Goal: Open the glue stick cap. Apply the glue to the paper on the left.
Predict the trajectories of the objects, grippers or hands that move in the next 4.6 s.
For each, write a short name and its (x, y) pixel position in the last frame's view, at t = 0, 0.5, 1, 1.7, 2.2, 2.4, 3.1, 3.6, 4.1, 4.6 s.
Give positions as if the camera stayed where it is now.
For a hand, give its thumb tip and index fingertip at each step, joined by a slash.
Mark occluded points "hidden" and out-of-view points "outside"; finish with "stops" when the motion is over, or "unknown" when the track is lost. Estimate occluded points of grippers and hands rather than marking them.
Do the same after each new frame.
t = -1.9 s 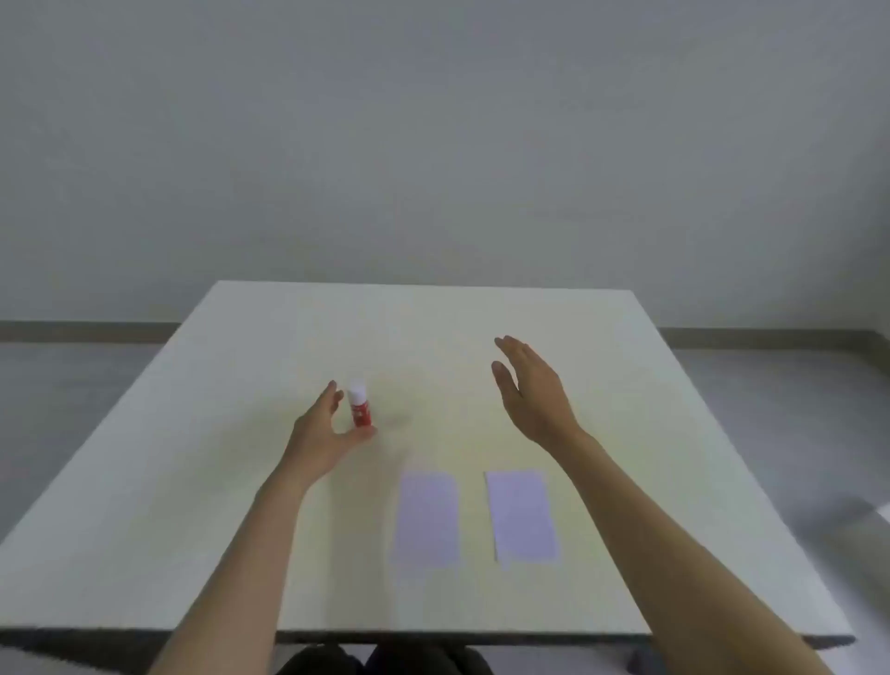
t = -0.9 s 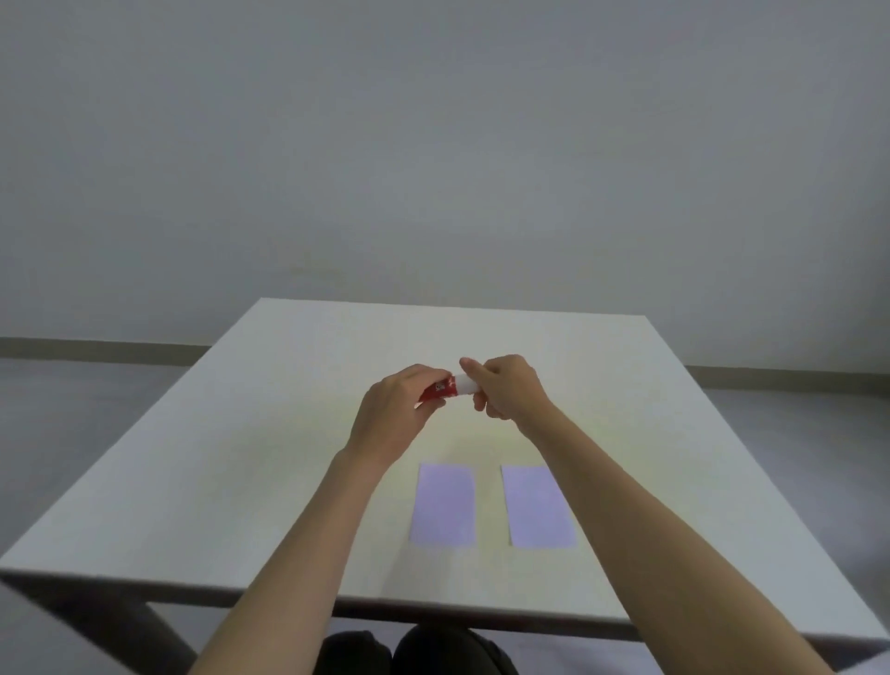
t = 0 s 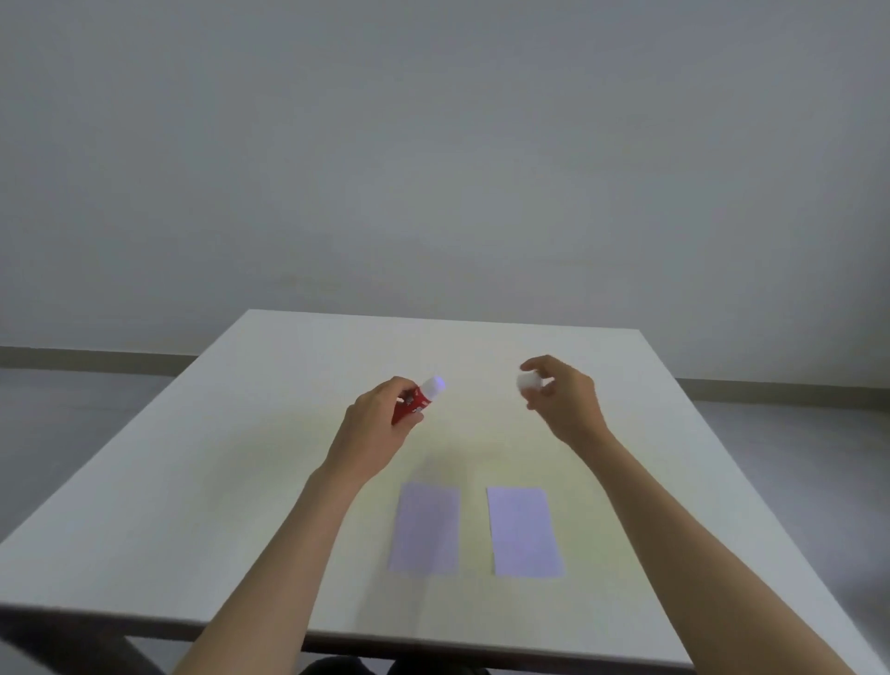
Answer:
red glue stick: (414, 401) (410, 401) (437, 390) (437, 398) (461, 408) (484, 423) (436, 462) (439, 460) stops
white glue stick cap: (528, 381) (570, 444) stops
left hand: (416, 411)/(416, 396) (417, 400)/(408, 389) (432, 379)/(434, 376) (426, 373)/(441, 380) (446, 415)/(456, 402) (410, 521)/(409, 460) (406, 558)/(415, 480) stops
right hand: (530, 385)/(523, 372) (579, 439)/(572, 433) (441, 413)/(446, 394) (455, 412)/(446, 428) (464, 405)/(459, 407) (485, 414)/(480, 421) (430, 462)/(439, 466) (432, 461)/(443, 466) (434, 461)/(445, 465) (439, 464)/(448, 465)

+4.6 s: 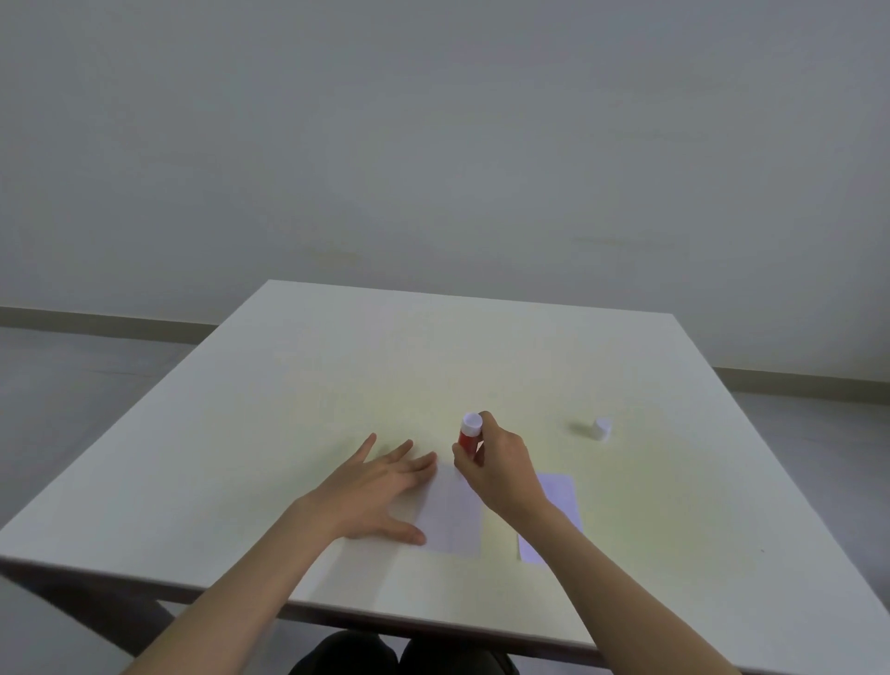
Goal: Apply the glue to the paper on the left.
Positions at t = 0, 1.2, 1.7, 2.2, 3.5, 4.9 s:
red glue stick: (469, 440) (431, 469) (436, 489) (493, 472) (437, 462) (558, 456)
right hand: (464, 445)/(474, 447) (420, 465)/(436, 470) (427, 497)/(436, 498) (485, 471)/(495, 479) (427, 469)/(440, 471) (565, 450)/(566, 454)

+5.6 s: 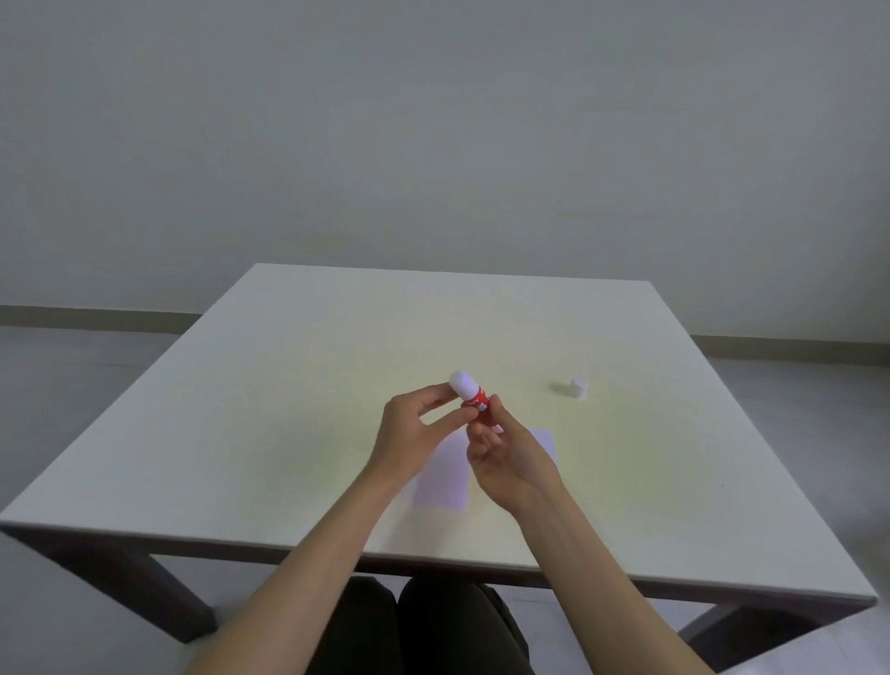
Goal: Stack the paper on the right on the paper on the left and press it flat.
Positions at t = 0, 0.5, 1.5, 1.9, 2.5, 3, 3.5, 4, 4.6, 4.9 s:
red glue stick: (476, 399) (366, 339) (362, 368) stops
pale lavender paper sheet: (544, 447) (544, 447) (538, 455) (540, 454) (508, 426) (445, 444) (428, 460) (428, 464) (435, 468) (436, 468)
left hand: (471, 411)/(475, 390) (368, 330)/(376, 338) (361, 356)/(365, 378) (375, 366)/(346, 341) (479, 414)/(479, 412) (421, 426)/(423, 432) (409, 447)/(408, 452) (404, 449)/(406, 455) (423, 461)/(426, 441) (423, 468)/(428, 437)
right hand: (485, 398)/(473, 405) (539, 426)/(547, 409) (545, 434)/(550, 421) (544, 432)/(549, 425) (527, 403)/(535, 398) (479, 441)/(482, 448) (469, 460)/(473, 469) (479, 463)/(474, 469) (481, 460)/(475, 458) (488, 451)/(486, 465)

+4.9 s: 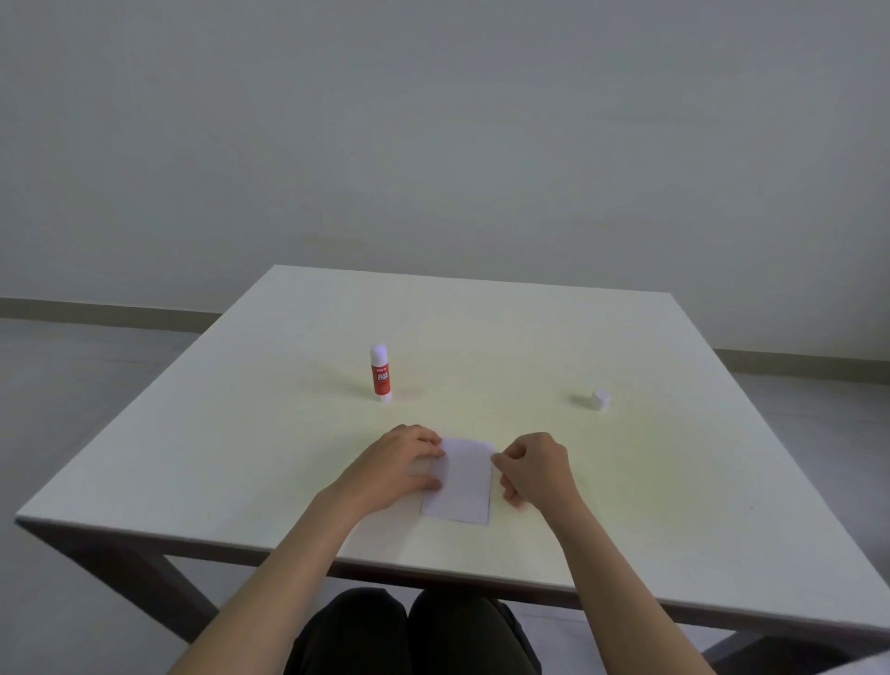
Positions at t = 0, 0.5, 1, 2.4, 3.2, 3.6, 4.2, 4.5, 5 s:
left hand: (441, 477)/(446, 446) (446, 478)/(447, 445) (449, 479)/(451, 448) (452, 506)/(454, 441) stops
right hand: (507, 463)/(506, 477) (516, 468)/(509, 480) (479, 484)/(471, 454) (508, 533)/(488, 503) (485, 526)/(476, 506) (477, 520)/(470, 497) (463, 526)/(447, 503) (505, 539)/(466, 523) (531, 527)/(494, 518)

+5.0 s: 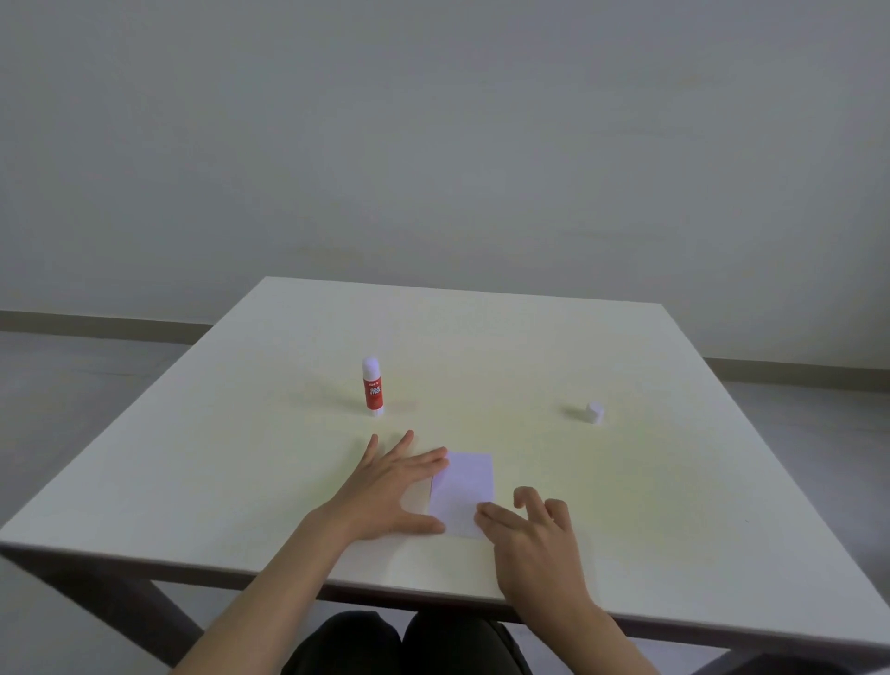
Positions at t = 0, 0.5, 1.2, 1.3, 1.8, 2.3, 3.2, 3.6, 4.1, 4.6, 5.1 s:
right hand: (527, 544)/(489, 535) (494, 513)/(461, 509) (459, 522)/(439, 510) (474, 516)/(450, 503) (482, 495)/(462, 490) (524, 502)/(492, 482) (511, 559)/(475, 550) (520, 557)/(491, 556) (492, 539)/(447, 535) (535, 538)/(500, 537) (480, 517)/(448, 522)

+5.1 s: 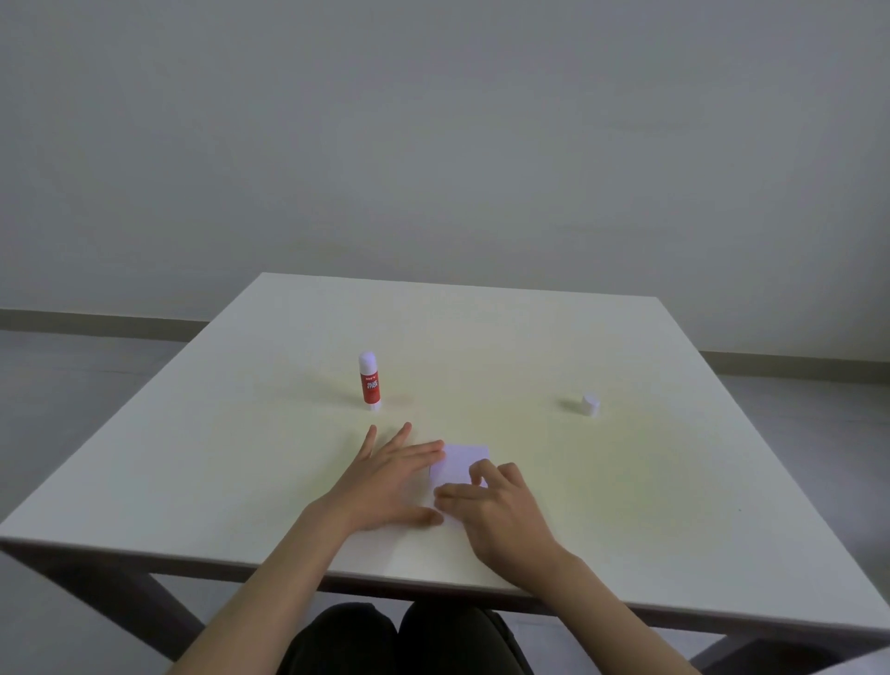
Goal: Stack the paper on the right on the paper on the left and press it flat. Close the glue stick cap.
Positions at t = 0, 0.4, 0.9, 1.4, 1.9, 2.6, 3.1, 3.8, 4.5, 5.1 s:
red glue stick: (370, 381) (370, 381) (370, 381) (370, 381) (374, 383) (407, 385) (424, 393) (425, 398) (429, 409) (431, 415)
white glue stick cap: (590, 405) (590, 405) (590, 405) (590, 405) (590, 405) (547, 401) (473, 384) (458, 390) (456, 403) (459, 404)
left hand: (442, 512)/(444, 446) (442, 512)/(444, 446) (445, 510)/(439, 448) (362, 400)/(342, 379) (377, 388)/(377, 388) (408, 396)/(412, 389) (427, 404)/(431, 395) (428, 406)/(435, 387) (435, 414)/(441, 396) (438, 417)/(443, 402)
right hand: (477, 509)/(444, 514) (519, 520)/(488, 515) (524, 502)/(487, 498) (562, 459)/(538, 436) (551, 444)/(542, 432) (552, 410)/(548, 398) (469, 387)/(480, 379) (468, 393)/(462, 377) (455, 388)/(473, 414) (448, 395)/(467, 412)

